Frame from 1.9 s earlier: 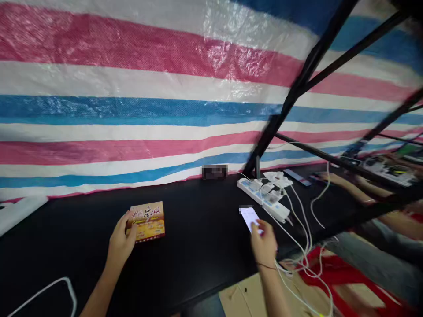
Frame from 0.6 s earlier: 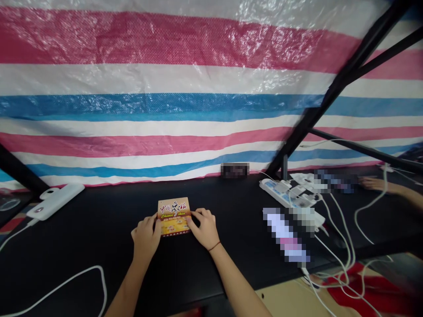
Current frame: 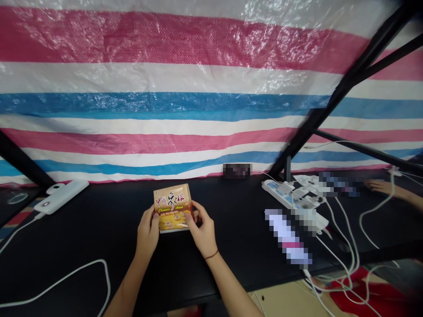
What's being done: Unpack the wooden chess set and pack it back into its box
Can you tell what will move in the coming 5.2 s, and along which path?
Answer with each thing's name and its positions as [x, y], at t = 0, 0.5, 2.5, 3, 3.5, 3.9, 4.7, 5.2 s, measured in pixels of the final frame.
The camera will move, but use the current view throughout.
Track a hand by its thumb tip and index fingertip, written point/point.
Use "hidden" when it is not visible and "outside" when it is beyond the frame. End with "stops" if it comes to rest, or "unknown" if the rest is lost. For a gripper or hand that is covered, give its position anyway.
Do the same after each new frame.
yellow chess box lid with white inside: [173, 208] [130, 205] [141, 220] [124, 227] [137, 220] [137, 222] [137, 218] [137, 218]
chess box tray holding pieces: [174, 230] [176, 215] [176, 215] [176, 215] [175, 215] stops
left hand: [155, 213]/[157, 203] [119, 208]/[130, 206] [127, 220]/[124, 212] [154, 198]/[154, 187] [155, 206]/[156, 197] [157, 207]/[157, 197] [160, 202]/[164, 201] [158, 200]/[162, 198]
right hand: [188, 214]/[190, 202] [120, 233]/[107, 233] unknown

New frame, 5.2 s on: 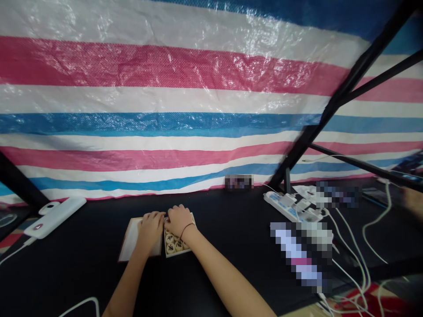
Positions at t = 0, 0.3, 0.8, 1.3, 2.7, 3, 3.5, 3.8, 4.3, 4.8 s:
chess box tray holding pieces: [178, 238] [178, 238] [178, 239] [182, 234] [182, 235] [181, 235] [181, 233] [180, 234] [180, 234] [182, 228]
round wooden chess piece: hidden hidden hidden hidden hidden [182, 212] [204, 202] stops
left hand: [162, 218]/[166, 215] [160, 216]/[164, 213] [161, 218]/[164, 210] [166, 219]/[168, 220] [169, 219]/[170, 222] [179, 210]/[179, 210] [167, 214]/[170, 214] [165, 215]/[169, 214] [167, 215]/[170, 217] [167, 212]/[168, 214]
right hand: [167, 219]/[169, 217] [167, 222]/[168, 217] [166, 219]/[169, 217] [209, 204]/[207, 200] [195, 213]/[192, 213] [184, 219]/[184, 210] [204, 202]/[203, 200] stops

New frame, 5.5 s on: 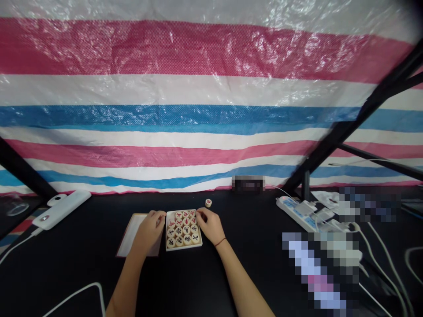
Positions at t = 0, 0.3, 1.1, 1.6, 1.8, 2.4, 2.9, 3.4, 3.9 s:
round wooden chess piece: hidden hidden hidden hidden hidden [186, 215] [218, 202] [214, 203] [215, 204]
round wooden chess piece: hidden hidden hidden hidden hidden hidden [167, 210] [177, 215] [194, 212]
left hand: [163, 217]/[167, 216] [166, 218]/[170, 215] [167, 217]/[170, 215] [172, 215]/[173, 217] [177, 214]/[175, 217] [184, 215]/[183, 210] [173, 212]/[169, 205] [181, 218]/[179, 209] [186, 224]/[189, 210]
right hand: [199, 213]/[196, 214] [198, 216]/[194, 215] [208, 206]/[209, 201] [202, 210]/[200, 211] [198, 213]/[195, 217] [189, 221]/[188, 209] [217, 204]/[217, 201] [211, 207]/[210, 203] [198, 215]/[196, 210]

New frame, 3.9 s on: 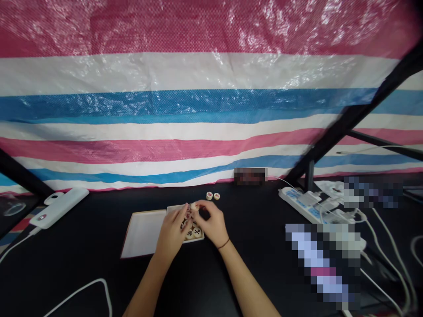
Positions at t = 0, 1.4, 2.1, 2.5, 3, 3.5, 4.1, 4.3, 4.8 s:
round wooden chess piece: [194, 207] [215, 194] stops
round wooden chess piece: hidden hidden hidden hidden [192, 205] [227, 195] [224, 196] stops
round wooden chess piece: hidden hidden hidden hidden hidden [177, 203] [190, 210] [192, 213] [233, 195]
left hand: [187, 218]/[189, 205] [175, 213]/[177, 209] [187, 208]/[185, 207] [188, 208]/[187, 209] [190, 205]/[188, 201] [183, 206]/[178, 198] [189, 216]/[190, 206] [189, 217]/[191, 206] [183, 213]/[183, 209]
right hand: [199, 209]/[197, 204] [210, 205]/[205, 205] [202, 210]/[198, 214] [202, 209]/[198, 214] [194, 214]/[193, 204] [225, 197]/[227, 193] [194, 214]/[193, 208] [194, 215]/[192, 210] [232, 196]/[231, 192]

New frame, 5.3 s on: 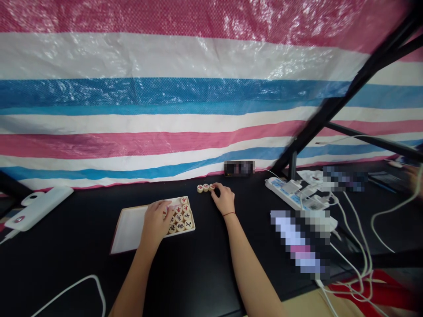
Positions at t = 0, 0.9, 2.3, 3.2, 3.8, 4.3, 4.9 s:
round wooden chess piece: hidden hidden [181, 205] [217, 187] stops
left hand: [170, 207]/[172, 204] [184, 198]/[183, 199] [179, 210]/[182, 201] [178, 208]/[182, 205] [168, 207]/[173, 205] [161, 212]/[163, 211] [163, 213]/[165, 211]
right hand: [213, 191]/[213, 185] [191, 203]/[188, 196] [179, 210]/[179, 206] [217, 191]/[217, 188] [193, 198]/[189, 199] [186, 202]/[184, 207] [187, 203]/[184, 207]

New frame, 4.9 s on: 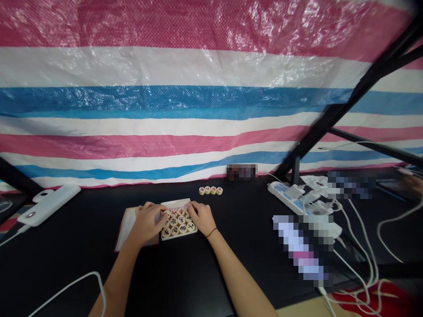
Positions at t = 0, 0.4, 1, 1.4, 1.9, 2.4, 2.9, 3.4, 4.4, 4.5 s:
round wooden chess piece: hidden hidden [187, 203] [195, 196] [201, 200] [201, 201] hidden hidden hidden hidden
round wooden chess piece: hidden hidden [161, 206] [169, 203] [168, 207] [180, 206] [202, 198] stops
round wooden chess piece: hidden hidden hidden hidden hidden hidden hidden hidden [182, 208] [200, 197]
left hand: [166, 213]/[168, 211] [167, 213]/[169, 215] [166, 207]/[168, 204] [173, 202]/[172, 198] [174, 209]/[172, 201] [178, 215]/[179, 200] [168, 210]/[171, 203] [169, 213]/[172, 211] [176, 209]/[177, 203] [172, 208]/[173, 201]
right hand: [189, 205]/[186, 209] [189, 205]/[187, 208] [187, 206]/[184, 201] [196, 202]/[195, 193] [200, 201]/[199, 197] [184, 209]/[183, 204] [202, 202]/[201, 199] [194, 202]/[194, 198] [183, 211]/[182, 204] [199, 201]/[199, 194]

